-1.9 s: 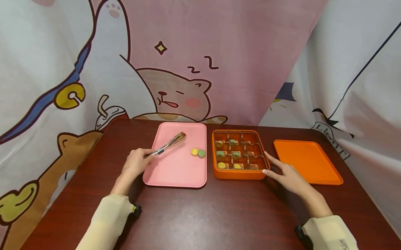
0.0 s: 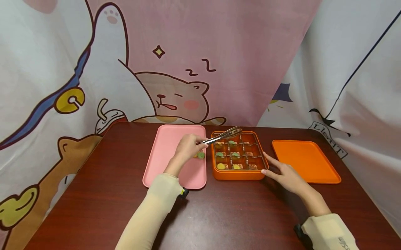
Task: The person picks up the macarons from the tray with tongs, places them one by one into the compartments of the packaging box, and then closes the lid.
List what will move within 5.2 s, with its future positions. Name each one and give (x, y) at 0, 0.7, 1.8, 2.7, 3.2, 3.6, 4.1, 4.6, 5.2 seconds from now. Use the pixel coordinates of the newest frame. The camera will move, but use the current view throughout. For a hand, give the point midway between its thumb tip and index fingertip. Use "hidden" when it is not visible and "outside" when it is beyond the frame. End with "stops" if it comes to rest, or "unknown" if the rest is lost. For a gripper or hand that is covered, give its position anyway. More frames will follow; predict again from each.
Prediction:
metal tongs: (219, 138) (229, 138) (225, 139) (191, 146) (179, 154) (175, 158) stops
yellow macaron: (235, 131) (244, 134) (247, 145) stops
left hand: (213, 143) (224, 143) (218, 144) (187, 153) (174, 160) (171, 163) (171, 164) (170, 165) (173, 163)

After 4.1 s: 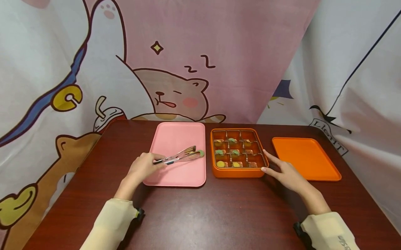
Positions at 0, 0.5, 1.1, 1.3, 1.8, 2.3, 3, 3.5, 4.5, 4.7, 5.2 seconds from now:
metal tongs: (175, 158) (175, 158) (177, 155) (179, 154) (185, 153) (199, 150) (222, 147) (232, 145) (235, 146) (233, 145) (226, 143)
yellow macaron: (192, 151) (192, 151) (194, 149) (197, 148) (205, 146) (217, 144) (242, 143) (250, 141) (249, 151) stops
left hand: (170, 163) (169, 163) (172, 161) (174, 161) (181, 158) (194, 155) (217, 151) (226, 149) (229, 149) (227, 149) (220, 148)

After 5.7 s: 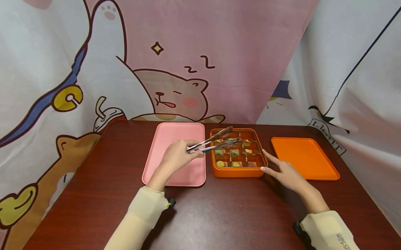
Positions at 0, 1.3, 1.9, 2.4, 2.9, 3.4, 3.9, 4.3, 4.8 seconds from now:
metal tongs: (211, 143) (182, 150) (180, 155) (179, 158) (179, 158) (180, 158) (181, 156) (182, 153) (180, 158)
left hand: (207, 150) (179, 157) (177, 161) (176, 162) (176, 162) (177, 163) (177, 161) (180, 158) (176, 163)

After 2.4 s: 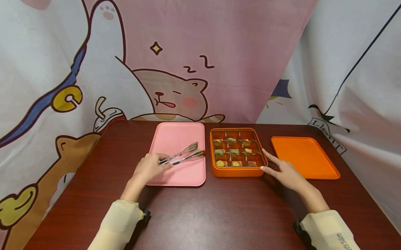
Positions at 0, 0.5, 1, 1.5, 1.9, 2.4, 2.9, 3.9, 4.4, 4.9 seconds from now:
metal tongs: (179, 158) (179, 158) (179, 158) (180, 156) (182, 153) (179, 158) (180, 159) (183, 153) (190, 149) (204, 147)
green macaron: (200, 153) (200, 153) (199, 152) (200, 150) (201, 155) (201, 155) (200, 154) (203, 147) (209, 143) (223, 142)
left hand: (175, 162) (175, 162) (176, 163) (177, 161) (179, 158) (175, 163) (174, 163) (179, 158) (185, 154) (197, 152)

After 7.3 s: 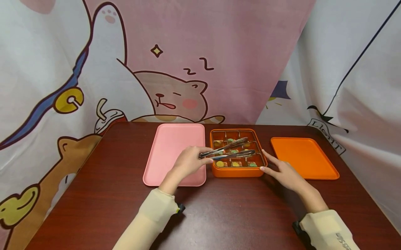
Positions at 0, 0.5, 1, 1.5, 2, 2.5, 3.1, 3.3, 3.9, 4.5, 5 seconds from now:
metal tongs: (226, 151) (209, 148) (193, 145) (176, 147) (163, 151) (156, 154) (152, 158) (151, 159) (150, 159) stops
left hand: (218, 156) (204, 154) (187, 152) (171, 153) (157, 156) (151, 159) (149, 162) (149, 163) (149, 165) (148, 165) (148, 162)

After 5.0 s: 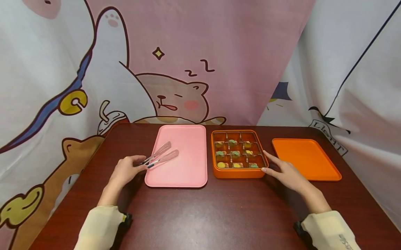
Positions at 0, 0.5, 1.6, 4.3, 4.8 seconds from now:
orange box lid: (306, 159) (306, 159) (306, 159) (316, 169) (316, 169)
left hand: (150, 162) (159, 155) (228, 152) (291, 171) (296, 179)
right hand: (269, 160) (277, 157) (329, 157) unknown

